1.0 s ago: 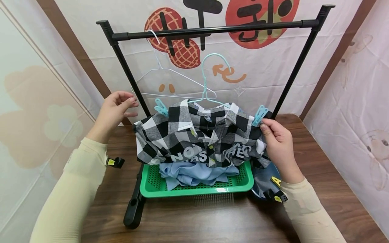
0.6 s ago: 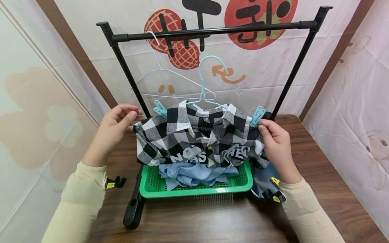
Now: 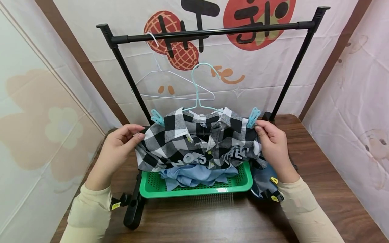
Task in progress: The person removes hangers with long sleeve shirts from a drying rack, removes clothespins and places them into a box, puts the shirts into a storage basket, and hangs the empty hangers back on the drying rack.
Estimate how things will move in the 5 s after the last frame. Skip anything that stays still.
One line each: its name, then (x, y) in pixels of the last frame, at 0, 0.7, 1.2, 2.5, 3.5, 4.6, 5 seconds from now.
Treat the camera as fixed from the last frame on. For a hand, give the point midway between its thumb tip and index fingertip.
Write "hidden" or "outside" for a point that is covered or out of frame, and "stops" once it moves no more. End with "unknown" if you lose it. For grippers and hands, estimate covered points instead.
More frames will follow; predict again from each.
mint green hanger: (198, 105) (193, 112) (190, 115) (195, 119) (187, 114) (176, 106) (177, 106)
light blue clothespin: (253, 117) (249, 120) (247, 123) (251, 134) (282, 123) (275, 141) (258, 167)
light blue clothespin: (157, 118) (154, 126) (151, 129) (156, 131) (148, 128) (139, 123) (139, 123)
left hand: (137, 133) (135, 138) (134, 143) (136, 143) (129, 140) (121, 137) (121, 137)
right hand: (246, 125) (242, 127) (241, 131) (246, 130) (280, 118) (274, 126) (271, 127)

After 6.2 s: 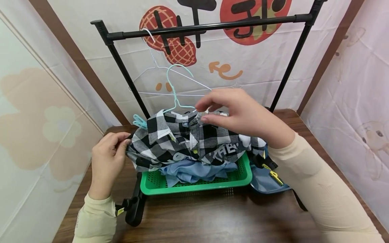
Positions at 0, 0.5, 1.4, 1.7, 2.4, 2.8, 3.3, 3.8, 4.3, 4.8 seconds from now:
black and white plaid shirt: (194, 140) (191, 143) (180, 145) (179, 145) (175, 146) (175, 147) (172, 149) (171, 151) (186, 146) (194, 142)
mint green hanger: (177, 105) (173, 108) (175, 92) (177, 95) (179, 104) (181, 105) (179, 104) (182, 105) (178, 72) (181, 106)
light blue clothespin: (140, 122) (141, 123) (137, 120) (138, 121) (136, 120) (137, 120) (132, 118) (129, 114) (157, 108) (191, 109)
right hand: (192, 116) (147, 114) (128, 122) (129, 124) (124, 124) (127, 123) (121, 121) (116, 120) (143, 111) (178, 108)

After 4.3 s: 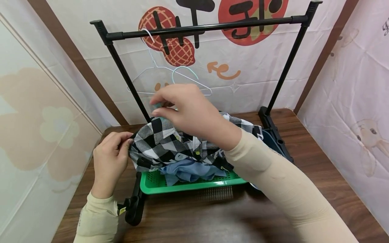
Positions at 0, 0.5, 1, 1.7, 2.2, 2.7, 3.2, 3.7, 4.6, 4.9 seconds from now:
black and white plaid shirt: (185, 145) (194, 141) (194, 140) (197, 138) stops
mint green hanger: (177, 72) (181, 106) stops
light blue clothespin: (158, 107) (191, 108) (216, 111) (246, 116) (264, 122) (272, 128) (272, 129) (278, 129) (261, 173) (261, 173)
right hand: (144, 110) (178, 107) (208, 107) (241, 113) (259, 119) (267, 126) (265, 128) (269, 126) (262, 128) (257, 128)

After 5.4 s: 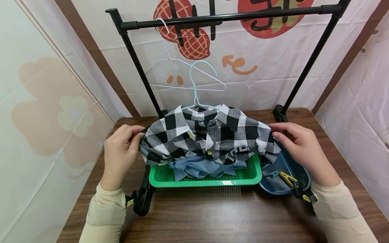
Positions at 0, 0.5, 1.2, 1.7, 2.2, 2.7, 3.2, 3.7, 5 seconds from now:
black and white plaid shirt: (208, 136) (209, 136) (212, 136) (215, 135) (219, 136) (222, 137) (224, 137) (222, 137) (216, 138)
mint green hanger: (197, 105) (198, 105) (201, 108) (204, 106) (202, 111) (198, 116) (197, 120) (193, 120) (193, 119)
left hand: (136, 130) (136, 130) (142, 131) (148, 127) (160, 126) (163, 131) (165, 134) (162, 133) (162, 132)
right hand: (264, 131) (262, 132) (267, 132) (270, 130) (269, 131) (268, 132) (267, 132) (264, 130) (219, 126)

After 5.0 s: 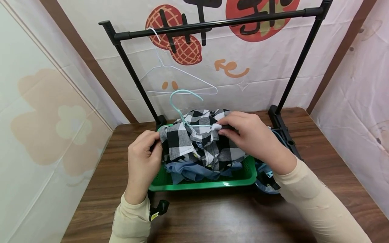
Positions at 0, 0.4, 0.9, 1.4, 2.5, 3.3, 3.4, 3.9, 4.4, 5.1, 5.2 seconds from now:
mint green hanger: (185, 124) (182, 122) (178, 122) (179, 122) (175, 121) (172, 118) (170, 114) (170, 115) (175, 117) (184, 121) (183, 121)
left hand: (156, 137) (152, 135) (150, 134) (149, 134) (146, 133) (143, 131) (142, 131) (142, 132) (149, 133) (154, 136) (153, 136)
right hand: (210, 130) (221, 127) (234, 126) (246, 126) (255, 126) (250, 131) (248, 133) (245, 133) (242, 139) (240, 146) (242, 144)

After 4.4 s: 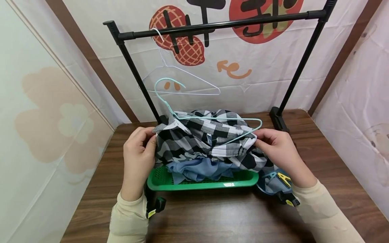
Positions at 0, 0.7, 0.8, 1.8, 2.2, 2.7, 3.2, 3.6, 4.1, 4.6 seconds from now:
black and white plaid shirt: (210, 140) (212, 142) (212, 142) (218, 145) (218, 145) (216, 146) (214, 146) (213, 147) stops
mint green hanger: (177, 117) (186, 121) (185, 121) (197, 127) (197, 127) (204, 123) (213, 117) (217, 115) (226, 113) (238, 107)
left hand: (152, 132) (157, 135) (156, 135) (165, 139) (165, 139) (162, 139) (156, 140) (154, 141) (152, 142) (147, 140)
right hand: (244, 140) (242, 146) (243, 144) (249, 136) (252, 135) (260, 132) (266, 128) (270, 127) (279, 124) (290, 120)

